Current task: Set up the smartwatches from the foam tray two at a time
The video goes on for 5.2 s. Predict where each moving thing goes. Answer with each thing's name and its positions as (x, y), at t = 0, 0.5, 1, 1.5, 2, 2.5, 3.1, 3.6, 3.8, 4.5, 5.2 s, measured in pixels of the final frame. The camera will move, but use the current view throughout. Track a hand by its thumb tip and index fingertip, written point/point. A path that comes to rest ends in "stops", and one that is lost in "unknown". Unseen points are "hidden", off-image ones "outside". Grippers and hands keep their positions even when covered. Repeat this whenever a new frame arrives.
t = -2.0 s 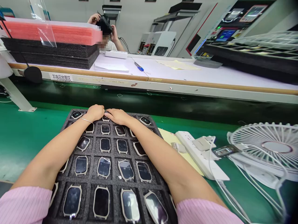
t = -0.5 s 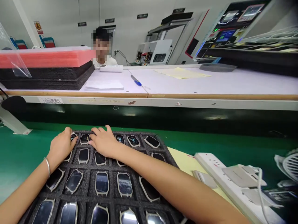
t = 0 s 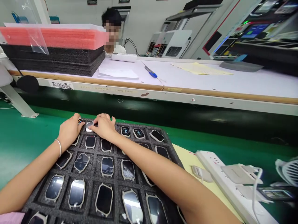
silver square smartwatch: (81, 121) (103, 119) (104, 127) (104, 127) (105, 127) (106, 128) stops
silver square smartwatch: (90, 126) (118, 125) (118, 130) (119, 128) (118, 131) (117, 131) (117, 133) stops
left hand: (82, 122)/(79, 119) (111, 125)/(108, 119) (109, 130)/(109, 123) (112, 131)/(109, 123) (111, 130)/(109, 122) (111, 131)/(109, 125) (109, 133)/(108, 124) stops
right hand: (89, 127)/(93, 126) (116, 122)/(116, 121) (119, 131)/(113, 126) (121, 133)/(115, 125) (121, 133)/(114, 123) (120, 134)/(114, 124) (119, 134)/(113, 125) (119, 135)/(113, 126) stops

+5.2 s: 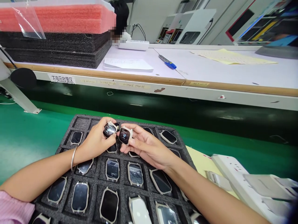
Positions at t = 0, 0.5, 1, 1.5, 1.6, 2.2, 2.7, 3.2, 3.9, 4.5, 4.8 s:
silver square smartwatch: (110, 129) (110, 130) (110, 131) (110, 130) (110, 130) (113, 127) (116, 129) (116, 130) (116, 131) (117, 133) (118, 133)
silver square smartwatch: (125, 135) (125, 135) (125, 137) (125, 136) (125, 136) (129, 131) (129, 132) (130, 132) (130, 133) stops
left hand: (114, 134)/(115, 124) (113, 135)/(115, 126) (115, 134)/(116, 127) (115, 134)/(116, 126) (116, 134)/(115, 125) (116, 125)/(114, 118) (120, 131)/(116, 123) (118, 134)/(117, 125) (119, 134)/(116, 125) (118, 133)/(118, 127) (118, 135)/(118, 127)
right hand: (128, 140)/(121, 127) (128, 141)/(121, 127) (128, 141)/(121, 128) (129, 141)/(121, 128) (129, 142)/(121, 128) (133, 129)/(125, 123) (129, 137)/(125, 125) (128, 135)/(125, 126) (126, 139)/(124, 126) (127, 133)/(125, 127) (127, 134)/(125, 128)

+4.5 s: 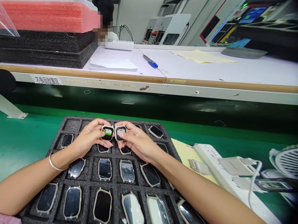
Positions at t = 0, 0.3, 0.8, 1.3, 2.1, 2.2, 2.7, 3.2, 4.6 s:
silver square smartwatch: (108, 133) (108, 133) (107, 132) (108, 130) (103, 151) (102, 130) (105, 129) stops
silver square smartwatch: (121, 133) (121, 133) (120, 133) (120, 130) (133, 148) (136, 152) (123, 129) stops
left hand: (108, 133)/(108, 127) (107, 135)/(108, 127) (110, 133)/(108, 127) (113, 136)/(110, 122) (117, 169)/(109, 133) (115, 140)/(105, 119) (110, 127)/(106, 123) (108, 123)/(105, 117) (106, 121)/(106, 117)

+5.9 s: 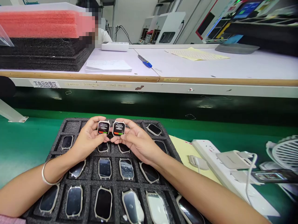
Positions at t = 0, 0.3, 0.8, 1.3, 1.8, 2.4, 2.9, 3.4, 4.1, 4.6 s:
silver square smartwatch: (103, 128) (103, 128) (107, 131) (107, 131) (103, 127) hidden hidden hidden (101, 155) (105, 154)
silver square smartwatch: (119, 128) (119, 129) (121, 130) (121, 130) (114, 128) (147, 21) hidden hidden (129, 162) (127, 158)
left hand: (109, 136)/(105, 120) (110, 135)/(105, 122) (109, 134)/(108, 124) (108, 136)/(109, 124) (102, 128)/(105, 116) unknown

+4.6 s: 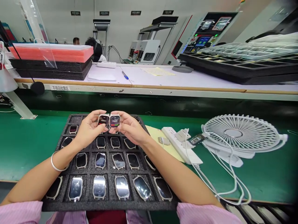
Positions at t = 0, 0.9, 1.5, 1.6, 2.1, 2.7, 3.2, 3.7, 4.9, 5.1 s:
left hand: (108, 126)/(105, 113) (104, 126)/(102, 118) (105, 125)/(104, 117) (105, 126)/(103, 117) (105, 129)/(102, 118) (106, 130)/(103, 118) (106, 131)/(103, 118) (107, 130)/(103, 118) (106, 129)/(106, 120) (105, 131)/(105, 120)

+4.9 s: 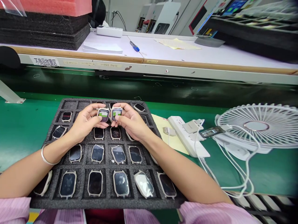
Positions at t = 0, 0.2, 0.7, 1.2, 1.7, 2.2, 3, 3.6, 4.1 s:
left hand: (103, 119)/(104, 107) (102, 121)/(103, 107) (105, 118)/(103, 109) (104, 118)/(102, 109) (105, 115)/(102, 110) (106, 118)/(101, 109) (107, 114)/(101, 111) (106, 114)/(102, 110) (105, 118)/(101, 106)
right hand: (114, 118)/(114, 107) (115, 119)/(114, 107) (113, 117)/(113, 108) (115, 116)/(113, 109) (115, 114)/(112, 109) (113, 118)/(112, 108) (114, 114)/(113, 109) (115, 112)/(113, 109) (113, 118)/(113, 106)

